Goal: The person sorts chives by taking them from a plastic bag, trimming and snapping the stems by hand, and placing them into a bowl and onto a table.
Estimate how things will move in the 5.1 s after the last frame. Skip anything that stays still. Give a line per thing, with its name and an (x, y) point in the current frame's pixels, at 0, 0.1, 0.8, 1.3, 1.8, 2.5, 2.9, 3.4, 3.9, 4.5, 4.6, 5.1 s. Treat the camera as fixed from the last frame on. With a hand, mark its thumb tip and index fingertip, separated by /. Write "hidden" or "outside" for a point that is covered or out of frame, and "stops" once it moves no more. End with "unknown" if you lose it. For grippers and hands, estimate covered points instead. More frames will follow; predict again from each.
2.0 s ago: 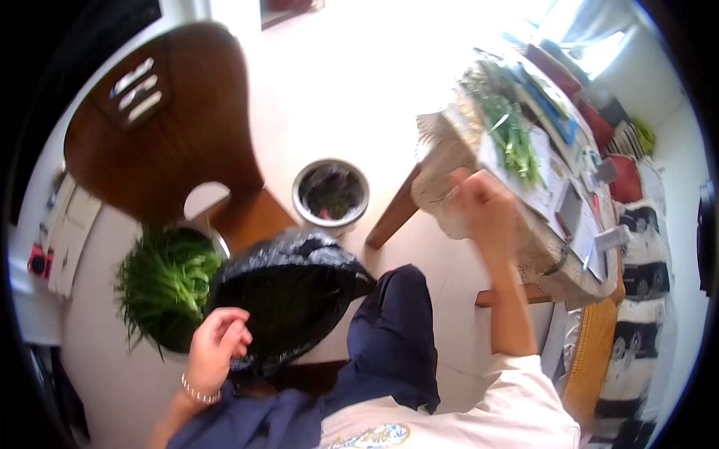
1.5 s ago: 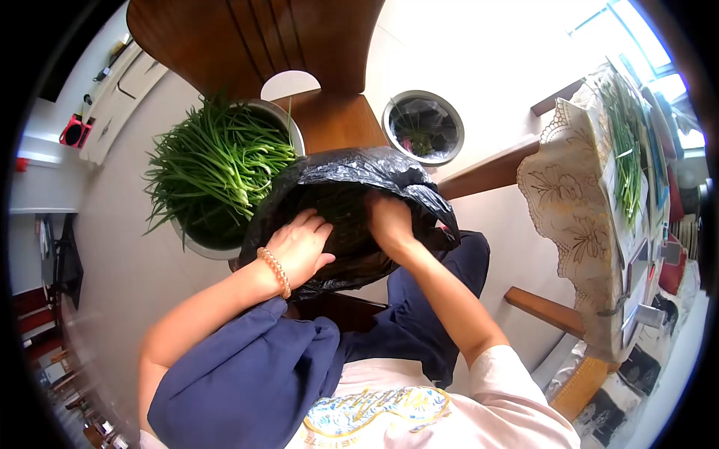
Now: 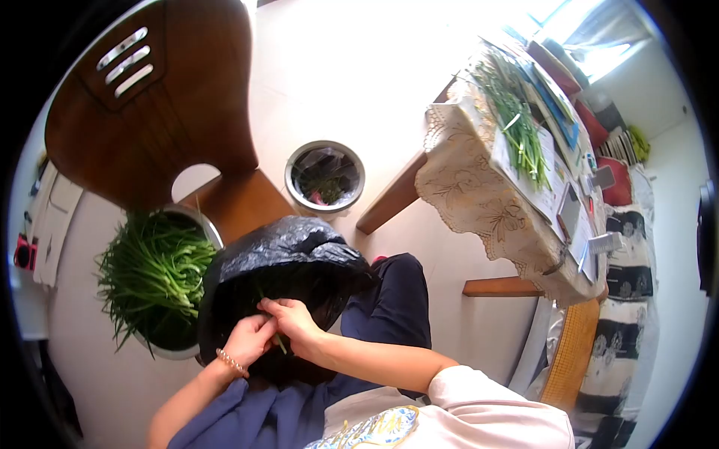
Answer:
long green chive stalk: (279, 337) (281, 340) (261, 278) (125, 280) (113, 252) hidden hidden hidden hidden hidden hidden hidden
thin green chive sprig: hidden hidden hidden hidden hidden hidden hidden hidden hidden (281, 294) (271, 299) (273, 315)
left hand: (277, 318)/(279, 332) (278, 317)/(281, 332) (259, 366)/(261, 380) (128, 274)/(138, 287) (133, 267)/(144, 282) (137, 272)/(148, 283) (142, 277)/(152, 286) (154, 281)/(167, 283) (266, 354)/(253, 341) (268, 329)/(263, 323) (273, 324)/(272, 324) (274, 321)/(282, 336)
right hand: (264, 298)/(259, 307) (265, 301)/(258, 309) (286, 273)/(284, 271) (550, 149)/(587, 155) (487, 130)/(528, 130) (522, 135)/(533, 140) (418, 204)/(413, 187) (300, 265)/(293, 258) (297, 249)/(292, 236) (284, 280)/(284, 274) (278, 294)/(274, 287) (275, 304)/(268, 302)

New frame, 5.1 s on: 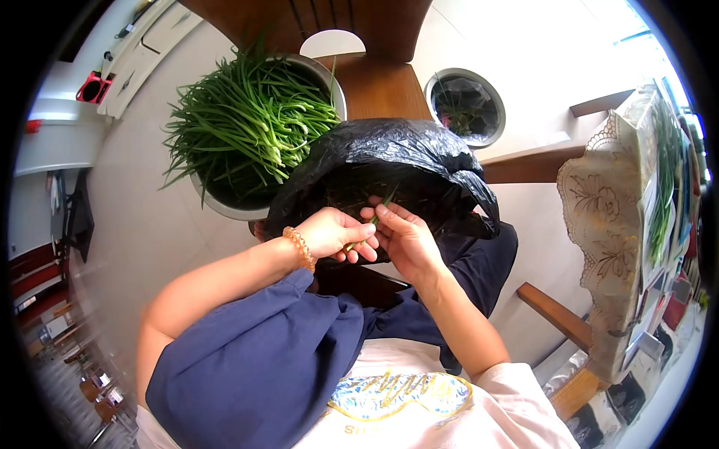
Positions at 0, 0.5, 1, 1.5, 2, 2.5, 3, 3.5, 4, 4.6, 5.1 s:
thin green chive sprig: (374, 218) (374, 221) (196, 72) hidden hidden hidden hidden hidden hidden hidden hidden
leafy green chive sprig: hidden hidden hidden hidden (406, 175) (392, 216) (387, 227) (380, 226) (382, 226) (384, 222) (386, 221)
left hand: (375, 226)/(371, 245) (336, 257)/(328, 278) (201, 111)/(214, 122) (263, 145)/(258, 142) (374, 222)/(371, 207) (396, 232)/(383, 247) (379, 249)/(374, 249) (371, 245)/(370, 246) (376, 236)/(375, 246) (380, 239)/(377, 245) (372, 216)/(378, 228)
right hand: (385, 207)/(373, 201) (437, 178)/(428, 176) (418, 186)/(420, 175) (421, 143)/(420, 125) (419, 178)/(411, 176) (395, 229)/(389, 223) (397, 238)/(395, 233) (394, 233)/(383, 233) (385, 231)/(377, 236) (390, 230)/(390, 232) (396, 222)/(390, 220)

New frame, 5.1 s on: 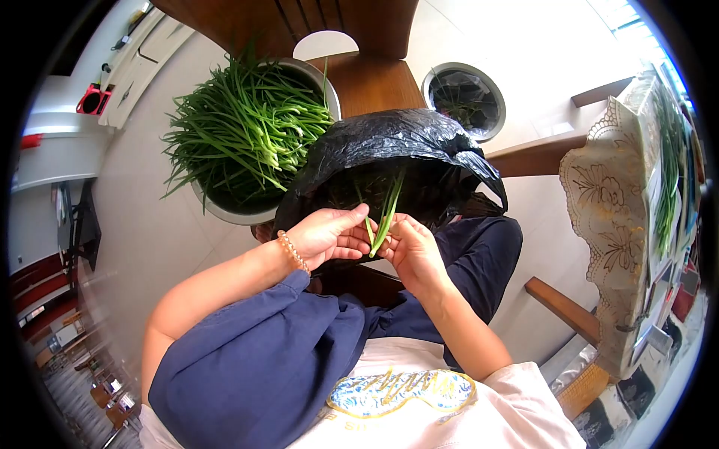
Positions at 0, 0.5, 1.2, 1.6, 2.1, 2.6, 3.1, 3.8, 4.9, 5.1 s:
leafy green chive sprig: (382, 220) (369, 216) (337, 204) (365, 218) (158, 84) hidden hidden hidden hidden hidden
chive stem with flower bud: hidden hidden (433, 207) (420, 229) (410, 218) (367, 155) (281, 114) (278, 138) (283, 116) (322, 90)
left hand: (367, 216)/(374, 228) (375, 231)/(372, 238) (346, 208)/(344, 214) (368, 234)/(367, 239) (147, 146)/(166, 131) (261, 150)/(252, 155) (309, 164)/(312, 162) (300, 159)/(308, 163) (319, 172)/(325, 175) (360, 197)/(361, 191)
right hand: (392, 221)/(386, 219) (384, 223)/(380, 224) (424, 215)/(422, 215) (426, 255)/(413, 252) (446, 283)/(429, 286) (473, 333)/(441, 322) (376, 240)/(366, 254) (371, 248)/(367, 251) (524, 101)/(529, 94) (402, 204)/(387, 188)

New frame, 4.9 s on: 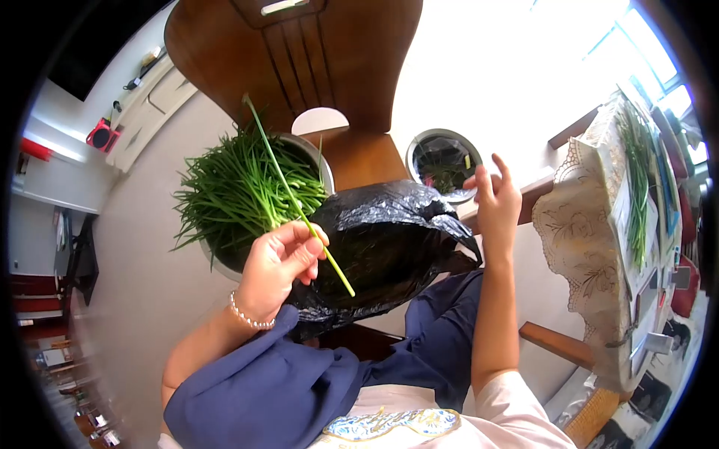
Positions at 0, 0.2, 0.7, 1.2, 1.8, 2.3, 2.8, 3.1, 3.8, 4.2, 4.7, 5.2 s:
black plastic bag: (382, 249) (382, 249) (382, 249) (382, 249) (360, 253) (362, 244) (362, 246) (345, 227) (366, 225) (372, 253) (370, 260) (370, 260)
chive stem with flower bud: (292, 196) (321, 177) (644, 189) hidden hidden hidden hidden hidden hidden hidden hidden hidden
left hand: (319, 241)/(324, 243) (350, 260)/(352, 255) (360, 276)/(357, 268) (370, 298)/(369, 288) (324, 258)/(311, 232) (328, 271)/(331, 212) (313, 284)/(315, 276) (270, 223)/(269, 208) (328, 267)/(332, 260) (342, 304)/(358, 291) (358, 353)/(359, 300) (370, 289)/(364, 288)
right hand: (482, 167)/(489, 158) (383, 264)/(372, 252) (643, 219)/(634, 216) (484, 258)/(484, 246) (398, 269)/(393, 260) (402, 267)/(405, 250) (401, 286)/(397, 276) (408, 236)/(414, 233) (423, 273)/(410, 253) (400, 283)/(400, 260) (411, 237)/(411, 221) (379, 274)/(380, 269)

